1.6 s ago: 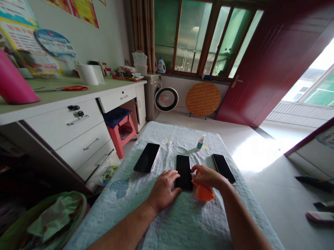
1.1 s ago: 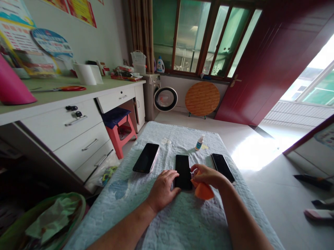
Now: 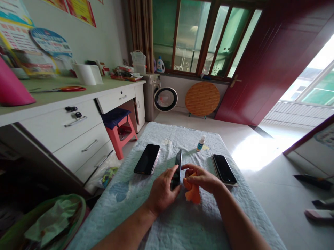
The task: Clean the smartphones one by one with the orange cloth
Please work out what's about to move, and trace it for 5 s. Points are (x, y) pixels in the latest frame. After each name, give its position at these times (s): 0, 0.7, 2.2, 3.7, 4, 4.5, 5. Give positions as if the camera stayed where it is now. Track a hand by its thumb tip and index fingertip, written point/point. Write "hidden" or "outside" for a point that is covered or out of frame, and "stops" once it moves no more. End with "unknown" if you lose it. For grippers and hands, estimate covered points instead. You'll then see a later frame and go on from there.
orange cloth: (193, 192) (190, 185) (183, 168) (179, 168) (181, 171) (185, 175) (186, 180)
left hand: (178, 184)/(180, 167) (172, 174)/(172, 163) (177, 189)/(178, 173) (177, 189)/(176, 163) (179, 190)/(177, 164) (176, 190)/(180, 170) (172, 190)/(180, 170)
right hand: (188, 180)/(182, 170) (187, 174)/(186, 171) (182, 170)/(185, 172) (181, 168)/(177, 172) (177, 183)/(173, 187) (184, 174)/(184, 177) (174, 186)/(173, 189)

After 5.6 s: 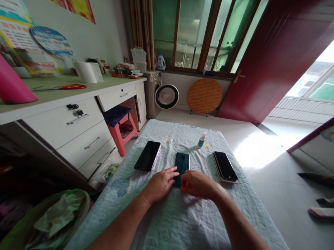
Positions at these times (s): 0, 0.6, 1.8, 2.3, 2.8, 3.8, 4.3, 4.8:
orange cloth: (186, 185) hidden hidden hidden hidden (186, 165) (180, 170) (193, 186)
left hand: (174, 182)/(182, 175) (175, 180)/(181, 170) (174, 183)/(181, 173) (173, 188)/(181, 174) (173, 185)/(181, 174) (175, 187)/(180, 171) (177, 186)/(178, 168) (180, 187)/(179, 169)
right hand: (186, 188)/(185, 190) (176, 184)/(174, 184) (178, 185)/(176, 185) (181, 187)/(180, 186) (182, 186)/(181, 186) (187, 165)/(188, 169) (183, 172)/(179, 175) (190, 181)/(184, 182)

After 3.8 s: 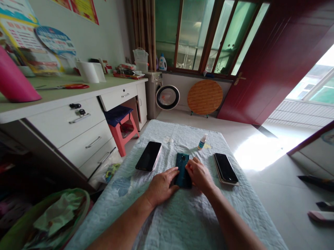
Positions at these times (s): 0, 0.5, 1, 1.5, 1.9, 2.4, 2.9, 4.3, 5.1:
orange cloth: (187, 166) (181, 170) (194, 187) (195, 183) (195, 189) (195, 181) (201, 195) (199, 197) (196, 188)
right hand: (188, 165)/(188, 169) (184, 173)/(180, 176) (191, 182)/(185, 183) (190, 174)/(186, 174) (189, 181)/(184, 182) (191, 168)/(188, 169) (191, 184)/(189, 184) (191, 186)/(186, 188) (190, 175)/(188, 175)

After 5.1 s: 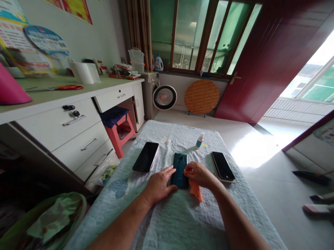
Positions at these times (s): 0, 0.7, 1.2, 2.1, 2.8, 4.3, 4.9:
orange cloth: (194, 187) (190, 176) (179, 166) (183, 165) (187, 169) (191, 177) (181, 157)
right hand: (188, 174)/(186, 175) (187, 162)/(185, 167) (181, 170)/(177, 173) (185, 168)/(182, 173) (185, 162)/(184, 168) (188, 161)/(187, 165) (184, 159)/(179, 159)

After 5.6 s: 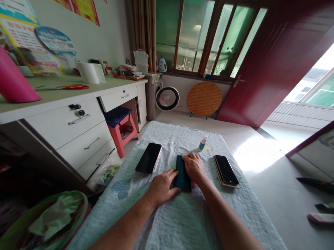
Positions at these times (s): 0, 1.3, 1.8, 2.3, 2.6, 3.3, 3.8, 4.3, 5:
orange cloth: (185, 158) (178, 157) (181, 155) (189, 157) (190, 157) (190, 158) (191, 157) (190, 156) (186, 157)
right hand: (186, 161)/(182, 161) (176, 161)/(175, 161) (179, 160)/(179, 157) (187, 159)/(188, 160) (189, 160)/(189, 160) (190, 160)/(189, 162) (191, 160)/(189, 161) (190, 159)/(187, 161) (187, 159)/(183, 159)

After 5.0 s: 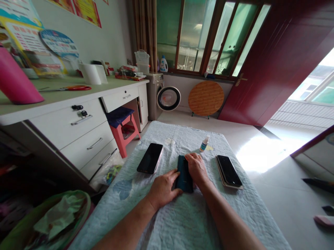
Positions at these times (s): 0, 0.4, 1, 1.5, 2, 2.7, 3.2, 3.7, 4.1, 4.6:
orange cloth: (188, 157) (184, 157) (186, 160) (185, 160) (183, 162) (188, 160) (183, 161) (183, 161) (187, 159) (187, 159)
right hand: (189, 159)/(185, 159) (186, 159)/(181, 157) (186, 162)/(186, 160) (187, 164)/(184, 160) (183, 164)/(180, 166) (188, 160)/(186, 159) (183, 164)/(181, 165) (182, 163)/(181, 164) (186, 162)/(186, 160) (187, 161)/(184, 159)

